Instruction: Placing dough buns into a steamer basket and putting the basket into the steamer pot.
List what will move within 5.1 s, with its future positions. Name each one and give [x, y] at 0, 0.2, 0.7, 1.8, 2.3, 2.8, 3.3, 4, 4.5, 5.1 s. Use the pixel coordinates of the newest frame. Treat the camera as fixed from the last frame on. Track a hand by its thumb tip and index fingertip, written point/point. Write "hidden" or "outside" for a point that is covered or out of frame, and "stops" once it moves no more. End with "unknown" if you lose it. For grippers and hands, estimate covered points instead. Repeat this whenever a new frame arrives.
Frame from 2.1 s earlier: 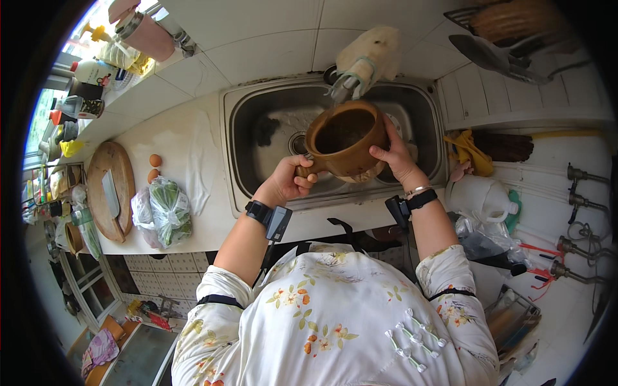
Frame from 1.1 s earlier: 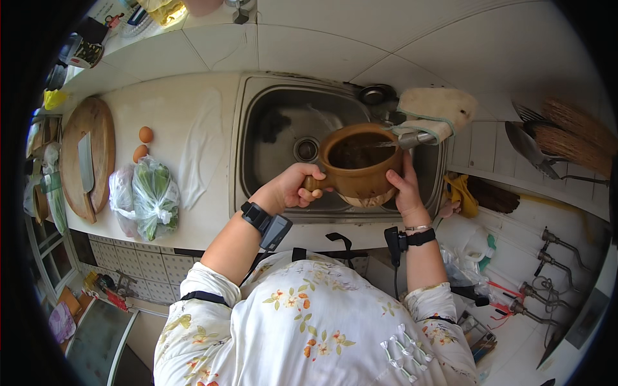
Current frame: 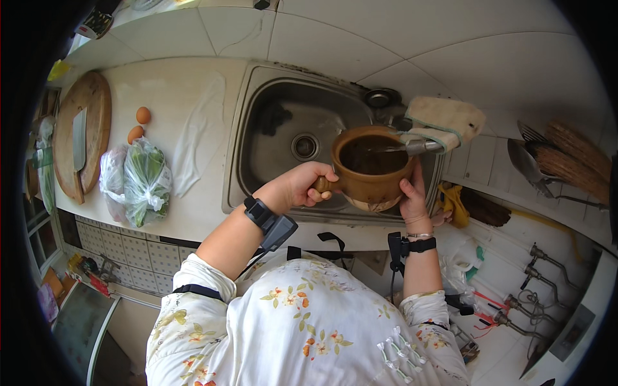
brown clay pot: [372, 165] [372, 166] [366, 193] [366, 170] [372, 165] [376, 166] [376, 166] [361, 183] [347, 157] [343, 157]
left hand: [330, 179]/[338, 188] [330, 181]/[335, 189] [333, 232]/[333, 231] [341, 200]/[341, 207] [346, 197]/[344, 203] [352, 197]/[350, 203] [354, 198]/[351, 203] [333, 226]/[334, 223] [321, 199]/[319, 195] [321, 202]/[320, 201]
right hand: [405, 180]/[409, 150] [404, 188]/[409, 153] [407, 221]/[407, 176] [410, 159]/[397, 148] [417, 159]/[405, 148] [423, 159]/[411, 149] unknown

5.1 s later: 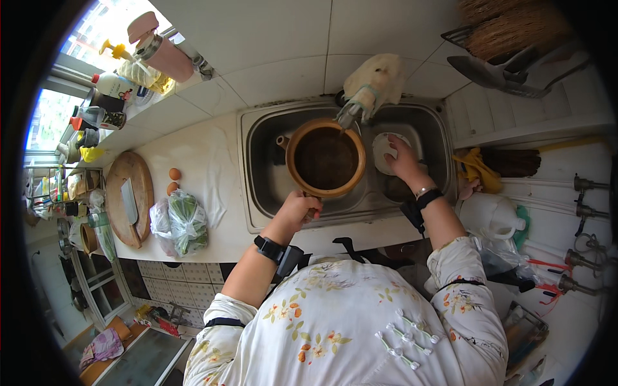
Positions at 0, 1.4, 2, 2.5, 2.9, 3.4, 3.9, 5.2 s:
brown clay pot: [325, 159] [321, 160] [325, 166] [287, 202] [195, 191] [146, 161] [136, 160] [154, 149]
left hand: [319, 204]/[319, 203] [319, 205]/[319, 205] [322, 215]/[323, 211] [297, 252]/[297, 245] [216, 232]/[220, 227] [161, 188]/[165, 188] [151, 182]/[152, 185] [175, 281]/[173, 279]
right hand: [384, 155]/[388, 135] [368, 144]/[375, 148] [375, 126]/[374, 123] [380, 159]/[380, 144] [387, 228]/[386, 215] [359, 286]/[360, 276] [360, 291]/[362, 282] [333, 261]/[332, 253]

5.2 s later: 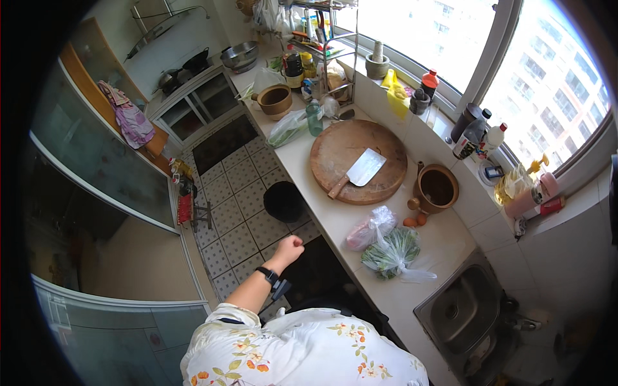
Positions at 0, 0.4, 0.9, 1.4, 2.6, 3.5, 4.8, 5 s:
left hand: [302, 246]/[300, 242] [221, 299]/[221, 301] [193, 234]/[196, 230] [167, 181]/[168, 179] [161, 55]/[164, 51] [201, 130]/[211, 123] [189, 260]/[202, 267] [170, 278]/[180, 285]
right hand: [407, 368]/[408, 363] [387, 303]/[388, 296] [252, 205]/[251, 198] [228, 145]/[228, 141] [168, 46]/[167, 49] [169, 197]/[170, 203] [143, 239]/[145, 246] [138, 244]/[139, 250]

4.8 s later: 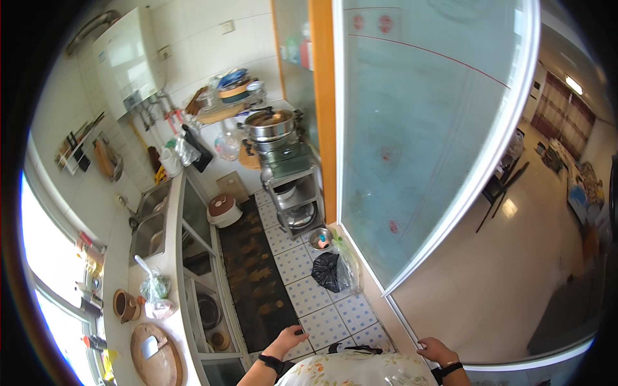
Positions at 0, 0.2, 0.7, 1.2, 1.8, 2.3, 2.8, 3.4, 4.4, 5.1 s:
glass lid with black handle: [267, 118] [267, 118] [267, 118] [267, 118] [267, 118] [267, 118] [262, 119] [269, 131] [283, 150] [288, 160]
perforated steel steamer plate: hidden hidden hidden hidden hidden hidden hidden [256, 119] [263, 125] [267, 131]
left hand: [309, 334]/[302, 328] [340, 312]/[334, 306] [356, 296]/[351, 293] [301, 286]/[301, 285] [212, 240]/[216, 241] [203, 184]/[205, 185] [225, 143]/[228, 145] [242, 127]/[247, 122] [244, 138]/[248, 139] [255, 126]/[259, 123]
right hand: [416, 352]/[418, 342] [434, 340]/[435, 333] [448, 332]/[450, 326] [400, 311]/[402, 304] [274, 177]/[272, 173] [258, 116]/[258, 118] [258, 112]/[259, 112] [255, 124]/[261, 127] [271, 143]/[279, 147] [277, 153]/[284, 156]

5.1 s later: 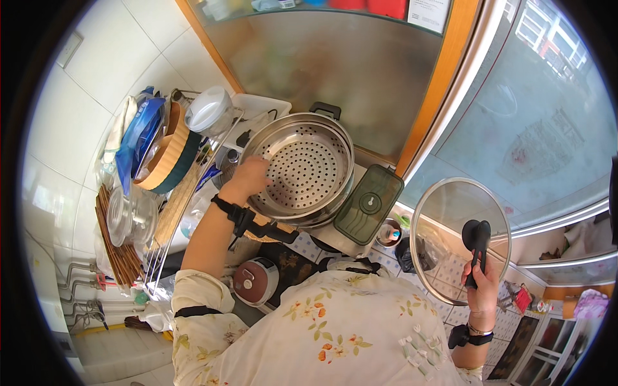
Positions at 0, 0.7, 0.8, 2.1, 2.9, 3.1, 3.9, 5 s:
glass lid with black handle: [461, 241] [460, 265] [460, 269] [417, 250] [343, 185] [329, 186] [320, 181] [304, 170]
steel steamer basket with black handles: [298, 169] [297, 168] [298, 167] [294, 169] [254, 321] [250, 330] [257, 318] [262, 321]
perforated steel steamer plate: [301, 173] [304, 179] [304, 178] [296, 172] [257, 316] [253, 328] [251, 317] [254, 328]
left hand: [270, 179]/[268, 167] [328, 150]/[343, 147] [334, 150]/[343, 147] [247, 232]/[254, 220] outside/[284, 383] outside outside/[268, 378] outside/[274, 384]
right hand: [477, 262]/[474, 250] [474, 285]/[471, 280] [474, 290]/[471, 285] [433, 270]/[431, 262] [358, 196]/[355, 192] [343, 185]/[341, 184] [338, 185]/[341, 178] [239, 325]/[217, 316]

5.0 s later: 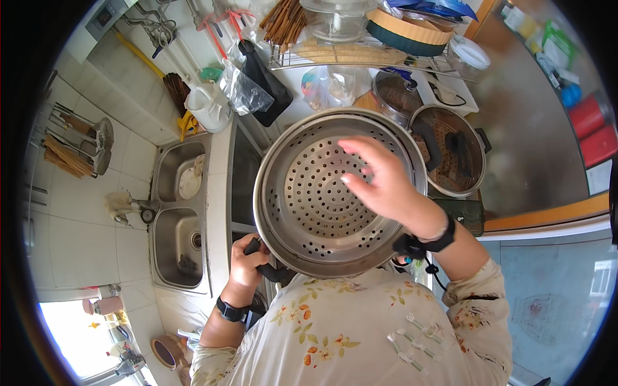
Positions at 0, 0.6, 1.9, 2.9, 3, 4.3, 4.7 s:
steel steamer basket with black handles: [340, 193] [356, 196] [352, 189] [382, 209] [383, 209] [380, 241] [384, 279]
perforated steel steamer plate: [331, 190] [344, 205] [330, 182] [383, 206] [383, 207] [379, 245] [381, 283]
left hand: [263, 259]/[264, 253] [275, 255]/[279, 242] [280, 241]/[288, 222] [301, 237]/[307, 232] [302, 237]/[308, 233] [300, 200]/[317, 197] [311, 259]/[333, 250]
right hand: [349, 173]/[346, 144] [346, 124]/[330, 125] [330, 119]/[317, 128] [506, 246]/[485, 234] [508, 250]/[487, 237] outside outside

